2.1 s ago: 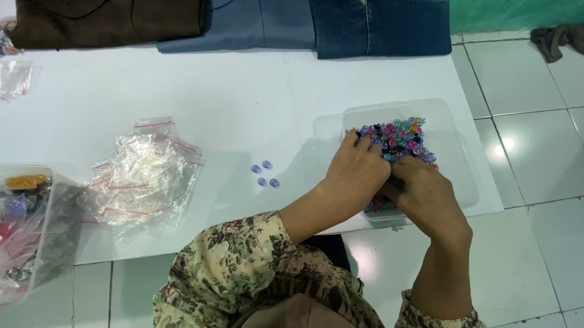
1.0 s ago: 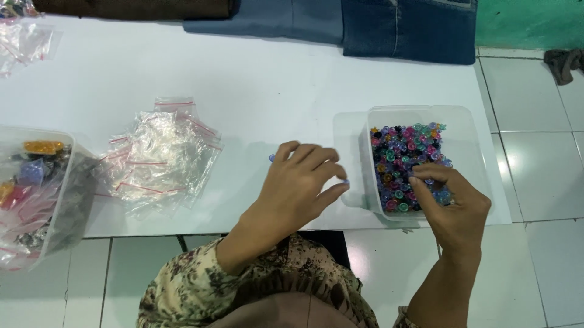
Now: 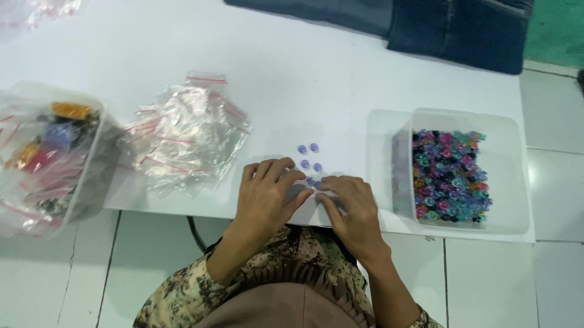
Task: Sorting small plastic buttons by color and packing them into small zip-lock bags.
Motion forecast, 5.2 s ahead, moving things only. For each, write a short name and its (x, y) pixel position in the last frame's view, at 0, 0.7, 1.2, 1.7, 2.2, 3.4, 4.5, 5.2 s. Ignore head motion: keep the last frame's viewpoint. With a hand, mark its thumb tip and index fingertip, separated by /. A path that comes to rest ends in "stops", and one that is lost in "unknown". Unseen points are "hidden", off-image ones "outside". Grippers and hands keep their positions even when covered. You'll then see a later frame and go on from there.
purple button: hidden hidden hidden (374, 180) (305, 200) hidden hidden hidden
purple button: hidden hidden hidden (444, 187) (321, 201) hidden hidden hidden
left hand: (308, 190)/(303, 178) (413, 184)/(422, 187) (412, 178)/(419, 178) (374, 183)/(373, 172) (303, 202)/(300, 194) (399, 171)/(409, 168) (401, 170)/(411, 165) (412, 165)/(420, 164)
right hand: (319, 192)/(321, 188) (425, 202)/(429, 192) (426, 195)/(431, 187) (447, 190)/(449, 184) (323, 206)/(323, 194) (414, 191)/(421, 182) (434, 179)/(436, 172) (437, 175)/(441, 173)

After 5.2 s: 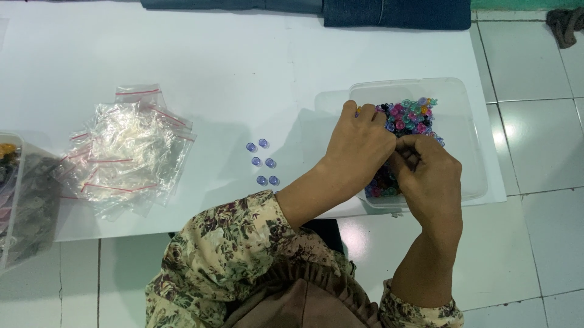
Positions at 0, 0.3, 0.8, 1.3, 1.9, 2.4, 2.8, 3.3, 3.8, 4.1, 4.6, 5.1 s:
purple button: hidden hidden (282, 143) (277, 143) (261, 133) stops
pile of empty zip-lock bags: (130, 153) (130, 153) (130, 153) (130, 153) (130, 153) (130, 153) (130, 153) (130, 153) (130, 153) (133, 154) (113, 154) (114, 171)
left hand: (367, 144)/(373, 142) (355, 139)/(352, 127) (246, 134)/(242, 130) (253, 127)/(246, 121) (379, 112)/(384, 119) (379, 109)/(381, 117) (352, 99)/(344, 112) (245, 115)/(245, 114) (236, 125)/(233, 117) (186, 146)/(166, 125) (177, 180)/(115, 145) (168, 196)/(71, 163)
right hand: (390, 151)/(394, 148) (389, 153)/(394, 149) (275, 148)/(275, 147) (269, 148)/(268, 142) (399, 143)/(395, 132) (399, 140)/(401, 140) (394, 127)/(396, 114) (259, 123)/(262, 116) (244, 122)/(249, 114) (200, 122)/(205, 114) (85, 101)/(105, 72) (79, 160)/(79, 131)

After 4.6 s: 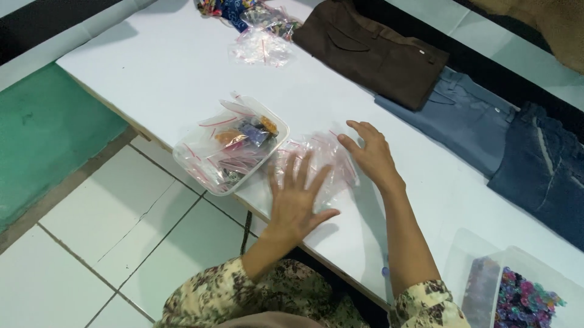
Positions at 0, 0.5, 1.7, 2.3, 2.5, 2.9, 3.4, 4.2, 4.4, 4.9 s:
purple button: hidden (410, 217) (410, 217) (410, 217) (410, 217) (410, 217) (410, 217) (410, 217) (410, 216) (425, 206)
small clear zip-lock bag: hidden (312, 174) (420, 185) (425, 174) (429, 185) (425, 187) (431, 189) (419, 172) (420, 175) (421, 179)
pile of empty zip-lock bags: (315, 169) (301, 177) (309, 174) stops
left hand: (339, 212)/(329, 167) (325, 218)/(301, 160) (420, 212)/(413, 187) (424, 176)/(421, 172) (418, 187)/(421, 182) (413, 187)/(416, 183) (430, 213)/(442, 175) (428, 191)/(429, 159) (428, 194)/(430, 162) (428, 199)/(431, 166)
right hand: (338, 135)/(348, 124) (305, 161)/(309, 143) (447, 183)/(436, 177) (450, 190)/(461, 177) (433, 193)/(440, 185) (420, 193)/(435, 189) (435, 199)/(434, 200) (432, 203)/(431, 198) (415, 211)/(415, 205) (404, 208)/(402, 204)

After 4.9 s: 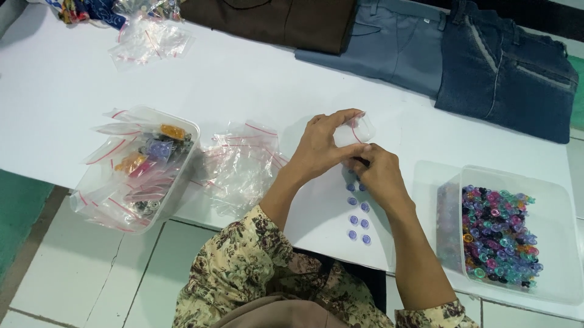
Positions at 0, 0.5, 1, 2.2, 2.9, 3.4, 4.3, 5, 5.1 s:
purple button: (362, 187) (362, 187) (362, 187) (362, 187) (362, 187) (362, 187) (379, 145) hidden hidden
purple button: (359, 176) (359, 176) (359, 176) (359, 158) hidden hidden hidden hidden hidden
purple button: (370, 156) (380, 140) hidden hidden hidden hidden hidden hidden hidden
small clear zip-lock bag: (354, 130) (362, 140) (362, 144) (347, 129) (358, 142) (338, 119) (353, 141) (355, 147) (355, 147)
left hand: (367, 149)/(360, 112) (370, 158)/(366, 121) (372, 162)/(368, 126) (361, 147)/(354, 111) (367, 161)/(362, 127) (354, 138)/(346, 102) (363, 162)/(360, 126) (368, 168)/(364, 132) (370, 170)/(366, 133)
right hand: (352, 164)/(350, 160) (380, 140)/(383, 132) (383, 139)/(384, 131) (359, 162)/(357, 153) (378, 140)/(381, 130) (355, 179)/(353, 164) (376, 149)/(379, 138) stops

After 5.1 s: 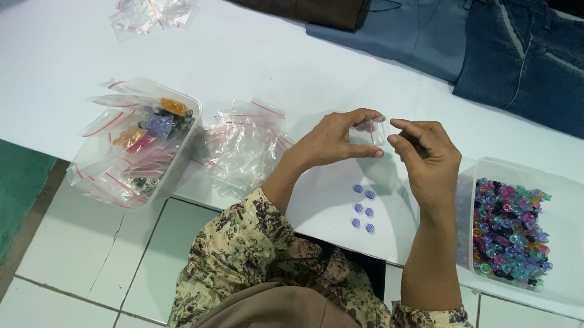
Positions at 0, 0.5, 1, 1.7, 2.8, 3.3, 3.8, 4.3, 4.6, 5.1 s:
purple button: (370, 194) (370, 194) (380, 175) (398, 145) hidden hidden hidden hidden hidden hidden
purple button: (370, 212) (370, 212) (370, 212) (370, 212) (370, 212) (383, 187) (397, 159) hidden hidden hidden
small clear zip-lock bag: (370, 133) (366, 123) (366, 124) (365, 127) (366, 124) (357, 110) (371, 135) (376, 149) (375, 147) (359, 113)
left hand: (384, 159)/(382, 119) (378, 146)/(376, 108) (380, 147)/(375, 110) (379, 151)/(376, 113) (378, 147)/(377, 108) (372, 129)/(368, 95) (380, 159)/(381, 121) (384, 174)/(386, 136) (385, 170)/(387, 132) (374, 136)/(369, 98)
right hand: (392, 134)/(396, 120) (398, 131)/(398, 122) (356, 192)/(356, 181) (394, 147)/(398, 137) (394, 146)/(399, 137) (360, 216)/(352, 205) (393, 164)/(399, 151) (400, 155)/(404, 144) (410, 155)/(407, 147) (359, 236)/(348, 216)

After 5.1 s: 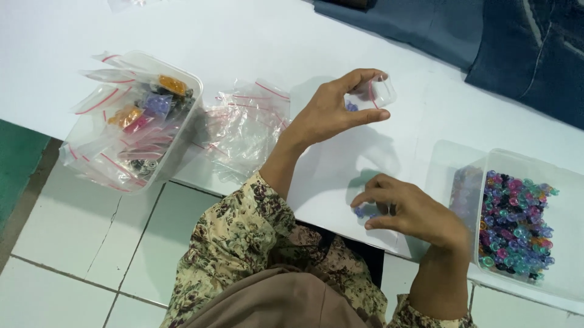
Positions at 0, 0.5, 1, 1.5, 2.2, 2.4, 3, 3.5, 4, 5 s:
purple button: (369, 207) (365, 199) (409, 123) hidden hidden hidden hidden hidden hidden hidden
small clear zip-lock bag: (371, 95) (374, 103) (380, 121) (379, 124) (374, 119) (378, 123) (405, 123) (414, 123) (411, 118) (416, 111)
left hand: (385, 119)/(382, 78) (387, 127)/(385, 87) (390, 147)/(393, 107) (388, 149)/(392, 110) (393, 94)/(407, 90) (391, 97)/(413, 100) (389, 139)/(394, 111) (389, 151)/(386, 140) (396, 126)/(393, 126) (395, 122)/(391, 122)
right hand: (363, 223)/(352, 203) (363, 206)/(358, 192) (406, 126)/(414, 116) (402, 129)/(407, 118) (406, 125)/(410, 110) (369, 138)/(374, 127) (392, 123)/(398, 118) (391, 127)/(394, 130) (399, 126)/(397, 126) (405, 126)/(402, 133)

